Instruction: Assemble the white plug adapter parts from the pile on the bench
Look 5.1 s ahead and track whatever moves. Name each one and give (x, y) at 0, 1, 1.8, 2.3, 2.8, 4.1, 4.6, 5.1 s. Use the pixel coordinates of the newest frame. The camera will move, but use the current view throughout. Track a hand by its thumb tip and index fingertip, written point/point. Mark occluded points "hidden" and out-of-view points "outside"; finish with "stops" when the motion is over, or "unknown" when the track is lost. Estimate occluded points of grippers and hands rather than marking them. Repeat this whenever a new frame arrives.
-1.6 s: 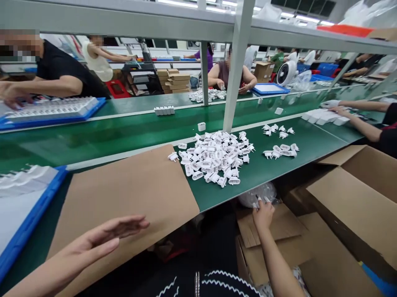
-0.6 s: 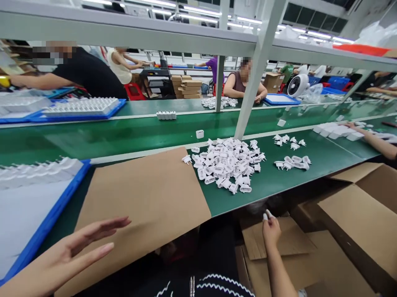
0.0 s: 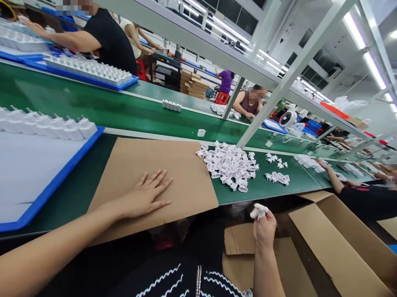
white adapter housing: (202, 133) (202, 133) (173, 169) (178, 169) (177, 167) (176, 168) stops
white two-pin plug cap: (261, 213) hidden (183, 153) (181, 156) (179, 151) (167, 157) stops
left hand: (167, 200)/(172, 179) (190, 135)/(184, 126) (177, 167)/(175, 162) (176, 167)/(174, 164) (174, 169)/(175, 154) (178, 168)/(173, 169) stops
right hand: (258, 207)/(256, 206) (202, 155)/(199, 152) (183, 160)/(184, 151) (191, 163)/(184, 158) (183, 155)/(184, 151) (178, 163)/(171, 158) (181, 164)/(171, 159) (183, 166)/(175, 162)

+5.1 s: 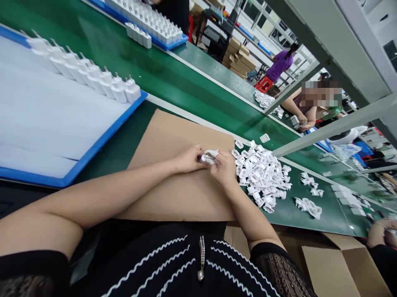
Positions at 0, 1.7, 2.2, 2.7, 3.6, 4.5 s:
white adapter housing: (204, 159) hidden hidden hidden (143, 97) (143, 97)
white adapter housing: (264, 138) (264, 138) (264, 138) (254, 139) (224, 158) (219, 157)
white two-pin plug cap: (207, 158) hidden hidden hidden (141, 90) (141, 90)
white two-pin plug cap: hidden (209, 164) (206, 172) (218, 161) (222, 159) (218, 157)
right hand: (216, 164)/(209, 157) (207, 165)/(209, 160) (208, 169)/(205, 163) (219, 160)/(219, 156) (222, 158)/(219, 155) (221, 160)/(214, 152)

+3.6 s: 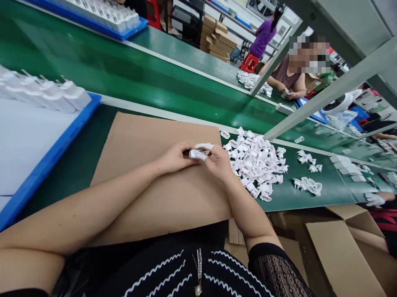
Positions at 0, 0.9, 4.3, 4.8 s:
right hand: (201, 153)/(196, 150) (202, 155)/(192, 148) (209, 142)/(217, 132) (213, 148)/(217, 143)

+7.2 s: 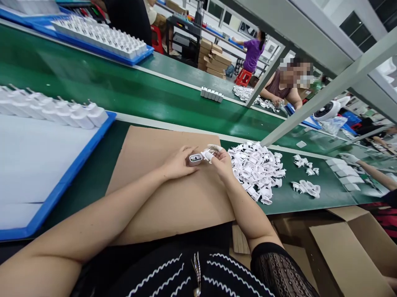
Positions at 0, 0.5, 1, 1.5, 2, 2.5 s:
white adapter housing: (195, 158) (196, 162) (192, 163) (192, 164) (194, 171) (204, 167)
white two-pin plug cap: (207, 155) (207, 155) (201, 160) stops
left hand: (197, 168)/(199, 147) (199, 174)/(198, 152) (202, 170)/(197, 164) (202, 169)/(196, 163) (201, 165)/(202, 159) (198, 169)/(201, 157)
right hand: (205, 152)/(208, 145) (204, 153)/(208, 145) (205, 164)/(198, 156) (205, 165)/(198, 158) (200, 161)/(200, 153) (201, 164)/(201, 157)

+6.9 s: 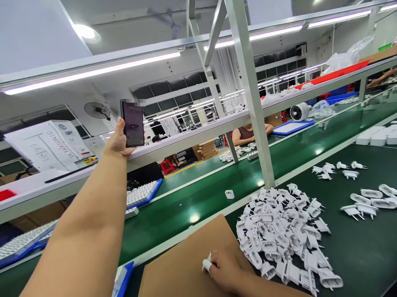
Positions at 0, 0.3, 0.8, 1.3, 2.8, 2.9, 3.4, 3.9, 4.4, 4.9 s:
white adapter housing: (230, 194) (230, 194) (230, 194) (230, 194) (194, 274) (196, 275) stops
white two-pin plug cap: (207, 263) (206, 263) (205, 270) hidden (207, 251) (209, 252) (203, 259) (205, 256) (206, 259) (203, 259)
right hand: (207, 266)/(206, 273) (207, 266)/(206, 273) (203, 270)/(207, 278) (221, 243)/(219, 230) (206, 258)/(207, 246) (204, 257)/(207, 246) (199, 262)/(204, 250) (202, 258)/(206, 247) (200, 260)/(204, 248) (203, 262)/(201, 244)

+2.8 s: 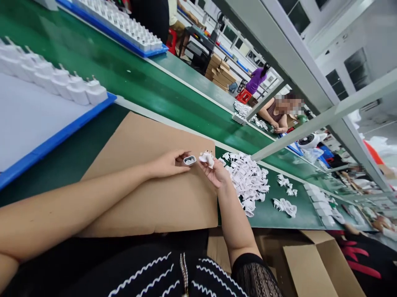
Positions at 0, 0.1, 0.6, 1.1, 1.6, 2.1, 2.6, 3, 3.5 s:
white two-pin plug cap: (207, 158) (206, 159) (200, 159) (202, 158) (204, 161) (201, 159) (203, 159) (192, 162) (192, 161)
left hand: (192, 168)/(195, 155) (193, 168)/(195, 158) (192, 170)/(197, 161) (192, 169)/(192, 156) (190, 169)/(194, 161) (190, 170)/(193, 159) (191, 169)/(191, 162) (193, 168)/(190, 165) (193, 169)/(189, 166)
right hand: (204, 160)/(207, 154) (203, 158)/(206, 154) (199, 158)/(202, 154) (202, 158)/(204, 153) (202, 158)/(205, 154) (201, 160)/(205, 150) (204, 161)/(203, 153) (194, 163)/(190, 156) (199, 167)/(193, 161)

